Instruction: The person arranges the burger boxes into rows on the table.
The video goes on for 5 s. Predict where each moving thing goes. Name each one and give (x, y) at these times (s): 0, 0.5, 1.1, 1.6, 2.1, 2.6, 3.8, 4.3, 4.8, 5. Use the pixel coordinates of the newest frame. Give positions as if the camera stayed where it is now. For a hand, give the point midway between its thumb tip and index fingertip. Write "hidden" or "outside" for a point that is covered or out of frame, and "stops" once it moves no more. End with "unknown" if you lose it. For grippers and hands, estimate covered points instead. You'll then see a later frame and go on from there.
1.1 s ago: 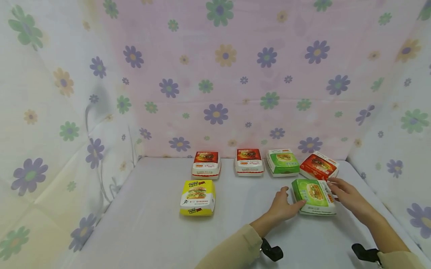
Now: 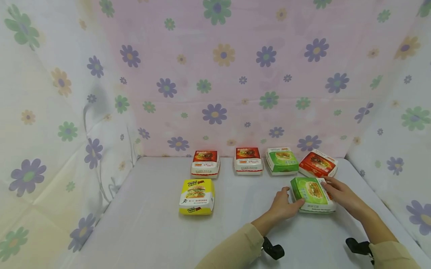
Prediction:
green and white burger box: (313, 195) (313, 195) (311, 196) (311, 197) (311, 197) (310, 197) (286, 191) (266, 192) (256, 194) (253, 194)
left hand: (292, 194) (294, 195) (289, 191) (287, 187) (289, 194) (285, 189) (266, 184) (246, 184) (236, 186) (234, 186)
right hand: (318, 180) (317, 181) (319, 188) (322, 188) (317, 185) (318, 192) (293, 191) (272, 191) (261, 192) (259, 193)

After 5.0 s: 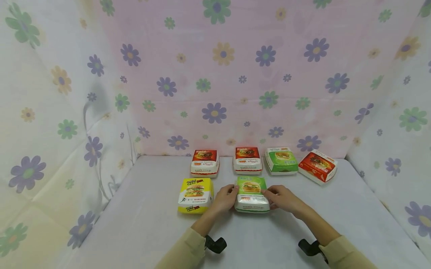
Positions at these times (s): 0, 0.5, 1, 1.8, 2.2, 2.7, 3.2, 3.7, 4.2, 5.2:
green and white burger box: (281, 161) (281, 161) (281, 161) (281, 161) (281, 161) (281, 161) (283, 160) (283, 160) (286, 162) (289, 165)
left hand: (233, 186) (231, 187) (229, 184) (242, 171) (259, 163) (274, 158) (275, 163) (273, 165) (269, 162) (276, 168)
right hand: (258, 193) (258, 194) (266, 193) (290, 183) (295, 162) (288, 147) (285, 148) (284, 150) (291, 156) (289, 149)

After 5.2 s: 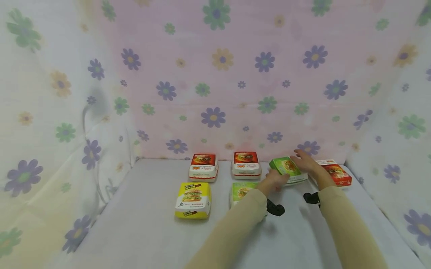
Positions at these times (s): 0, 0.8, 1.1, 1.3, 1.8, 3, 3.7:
right hand: (288, 154) (294, 161) (299, 168) (300, 172) (299, 171) (322, 171) (357, 171)

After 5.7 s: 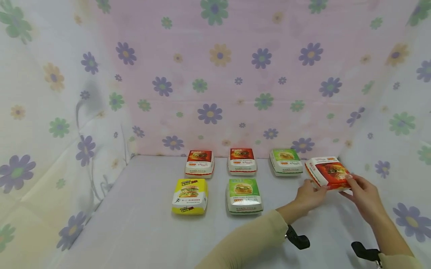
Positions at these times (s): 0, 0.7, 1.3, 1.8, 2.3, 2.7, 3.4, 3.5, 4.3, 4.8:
red and white burger box: (329, 173) (311, 191) (308, 197) (308, 197) (310, 197) (306, 196) (306, 195) stops
right hand: (344, 175) (323, 190) (322, 195) (326, 199) (318, 196) (313, 190) (325, 200) (323, 202) (316, 201) (319, 196)

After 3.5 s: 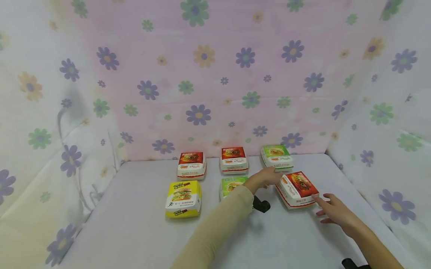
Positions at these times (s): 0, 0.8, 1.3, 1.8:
left hand: (275, 173) (281, 178) (276, 185) unknown

